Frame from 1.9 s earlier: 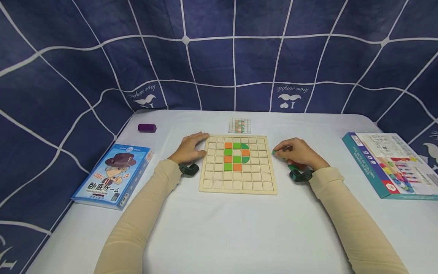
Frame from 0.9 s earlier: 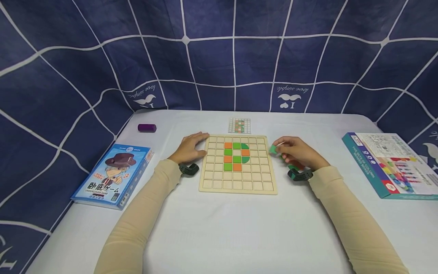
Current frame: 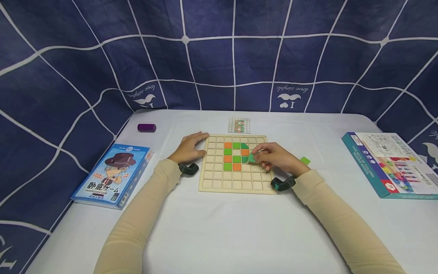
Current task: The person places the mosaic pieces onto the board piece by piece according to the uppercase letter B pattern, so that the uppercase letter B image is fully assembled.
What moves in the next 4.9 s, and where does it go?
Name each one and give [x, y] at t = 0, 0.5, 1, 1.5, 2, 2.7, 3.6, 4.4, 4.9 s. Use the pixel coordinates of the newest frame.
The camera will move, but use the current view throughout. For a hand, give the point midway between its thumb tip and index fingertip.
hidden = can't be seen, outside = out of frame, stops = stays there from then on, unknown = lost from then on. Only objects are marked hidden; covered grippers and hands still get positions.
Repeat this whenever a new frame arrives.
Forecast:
dark green quarter-circle tile: [252, 158] [246, 166] stops
right hand: [252, 158] [246, 166] [245, 168] [247, 166] [277, 157] [301, 160] [303, 171] stops

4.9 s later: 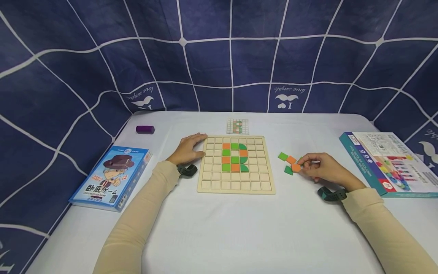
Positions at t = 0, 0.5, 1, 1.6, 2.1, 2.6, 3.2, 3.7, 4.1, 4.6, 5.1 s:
orange square tile: [296, 167] [278, 165] [254, 168] [234, 171] [227, 173] stops
right hand: [300, 170] [282, 167] [258, 171] [235, 173] [228, 176] [227, 178] [229, 172] [250, 152] [274, 144] [285, 146] [283, 158]

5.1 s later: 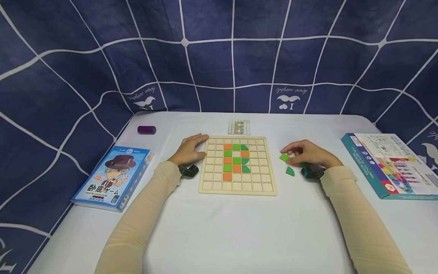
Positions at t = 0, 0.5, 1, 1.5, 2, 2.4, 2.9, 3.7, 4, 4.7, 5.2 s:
light green square tile: [285, 158] [281, 151] [281, 151] [276, 145] [263, 144] [252, 148] [236, 159] [227, 183] stops
right hand: [285, 159] [283, 153] [285, 153] [279, 148] [265, 148] [254, 150] [238, 161] [228, 186] [228, 189] [228, 186] [242, 172]

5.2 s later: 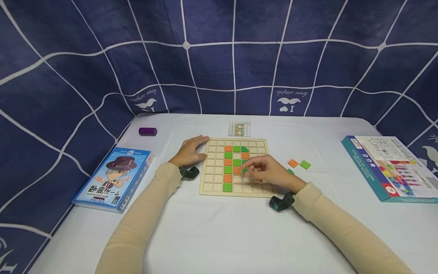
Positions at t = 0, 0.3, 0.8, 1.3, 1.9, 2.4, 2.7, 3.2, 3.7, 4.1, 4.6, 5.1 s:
orange square tile: [293, 163] [293, 163] [293, 163] [293, 163] [290, 163] [290, 163] [287, 160] [271, 165] [252, 171] [242, 176] [238, 186] [237, 187]
right hand: [242, 174] [263, 166] [292, 157] [295, 160] [294, 165] [295, 166] [291, 164] [274, 168] [254, 174] [245, 179] [240, 189] [239, 191]

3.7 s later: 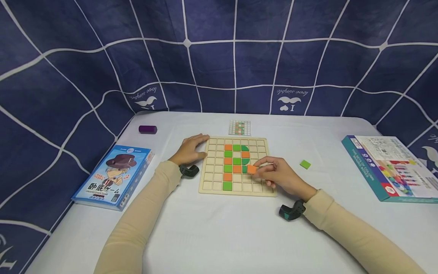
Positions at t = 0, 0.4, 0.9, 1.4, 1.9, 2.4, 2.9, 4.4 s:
orange square tile: [252, 170] [242, 175] [238, 184] stops
right hand: [254, 173] [245, 178] [240, 188] [239, 190] [241, 186] [266, 173] [288, 167] [290, 172]

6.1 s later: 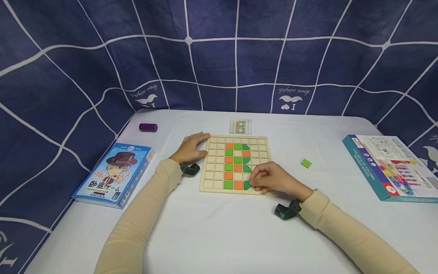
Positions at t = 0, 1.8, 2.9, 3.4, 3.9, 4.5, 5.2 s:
light green square tile: [306, 163] [306, 163] [302, 162] [301, 161] [290, 157] [268, 159] hidden
right hand: [249, 186] [302, 150] [306, 164] [304, 164] [292, 159] [270, 161] unknown

